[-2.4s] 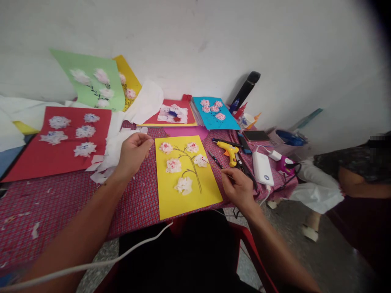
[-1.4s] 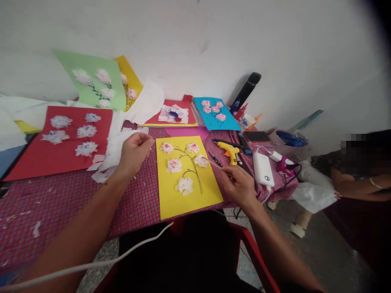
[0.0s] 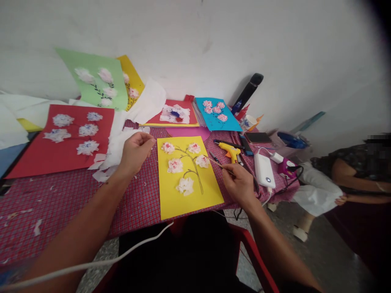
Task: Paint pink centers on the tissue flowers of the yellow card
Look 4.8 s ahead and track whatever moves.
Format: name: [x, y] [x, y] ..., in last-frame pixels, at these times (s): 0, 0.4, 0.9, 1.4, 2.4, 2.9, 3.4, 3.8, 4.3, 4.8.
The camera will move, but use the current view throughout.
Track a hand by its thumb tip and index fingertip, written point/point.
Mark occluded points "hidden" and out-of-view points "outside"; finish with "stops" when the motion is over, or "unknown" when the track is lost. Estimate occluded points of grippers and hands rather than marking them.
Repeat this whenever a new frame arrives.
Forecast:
thin wooden paint stick: [219, 164] [217, 162] [217, 160] [215, 160] [187, 117] [191, 119] [199, 121] [214, 159] [213, 161] [216, 166]
right hand: [225, 170]/[220, 170] [221, 166]/[217, 166] [221, 163]/[217, 163] [218, 163]/[215, 165] [193, 119]/[190, 119] [196, 120]/[197, 121] [205, 122]/[207, 125] [222, 162]/[221, 163] [219, 165]/[215, 166] [222, 169]/[218, 170]

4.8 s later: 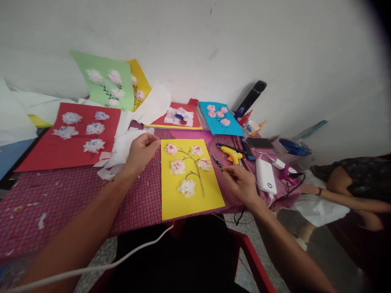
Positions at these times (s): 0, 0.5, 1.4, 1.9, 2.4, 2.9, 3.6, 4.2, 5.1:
thin wooden paint stick: [219, 168] [218, 172] [221, 178] [224, 172] [189, 122] [194, 124] [229, 162] [227, 173] [225, 179]
right hand: [225, 173]/[221, 173] [223, 177]/[219, 177] [228, 186]/[224, 184] [231, 179]/[228, 177] [196, 126]/[193, 126] [201, 126]/[201, 126] [234, 164]/[235, 165] [233, 180]/[231, 178] [233, 187]/[229, 186]

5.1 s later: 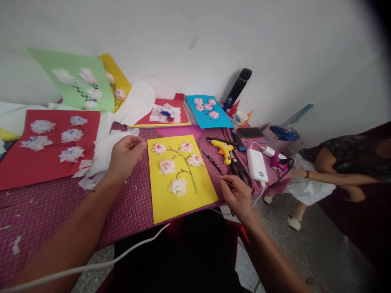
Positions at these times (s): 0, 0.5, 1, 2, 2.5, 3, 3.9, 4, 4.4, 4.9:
thin wooden paint stick: [216, 174] [215, 176] [215, 176] [213, 174] [212, 172] [192, 126] [178, 117] [180, 118] [182, 117] [201, 179]
right hand: [224, 181]/[220, 180] [223, 184]/[220, 183] [222, 182]/[219, 181] [219, 180]/[215, 180] [220, 179]/[216, 177] [201, 130]/[197, 130] [186, 119]/[185, 119] [186, 118]/[187, 119] [188, 116]/[193, 117] [212, 184]/[213, 182]

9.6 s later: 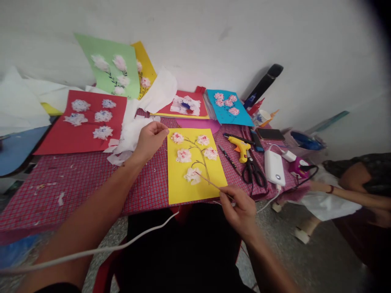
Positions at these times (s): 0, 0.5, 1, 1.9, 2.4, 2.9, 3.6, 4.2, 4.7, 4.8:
thin wooden paint stick: [213, 184] [210, 183] [211, 179] [195, 110] [201, 110] [204, 130] [208, 171] [211, 167] [217, 172] [218, 172]
right hand: [222, 192]/[219, 192] [219, 191]/[213, 190] [222, 187]/[216, 186] [202, 112]/[199, 112] [208, 113]/[211, 113] unknown

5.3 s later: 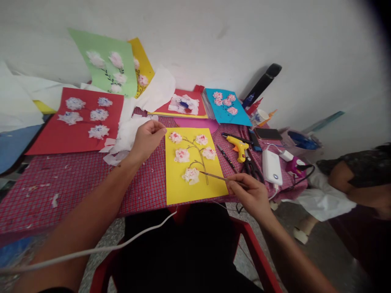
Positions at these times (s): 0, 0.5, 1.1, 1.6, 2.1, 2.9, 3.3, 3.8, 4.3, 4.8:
thin wooden paint stick: [219, 177] [217, 183] [218, 190] [215, 191] [210, 193] [215, 190] [216, 190] [221, 174] [197, 107] [198, 108]
right hand: [228, 182]/[227, 181] [227, 187]/[225, 186] [228, 195]/[226, 194] [226, 198]/[223, 195] [221, 199]/[218, 198] [225, 198]/[223, 195] [225, 197]/[223, 194] [233, 181]/[231, 179] [205, 110]/[202, 111] [205, 110]/[205, 110]

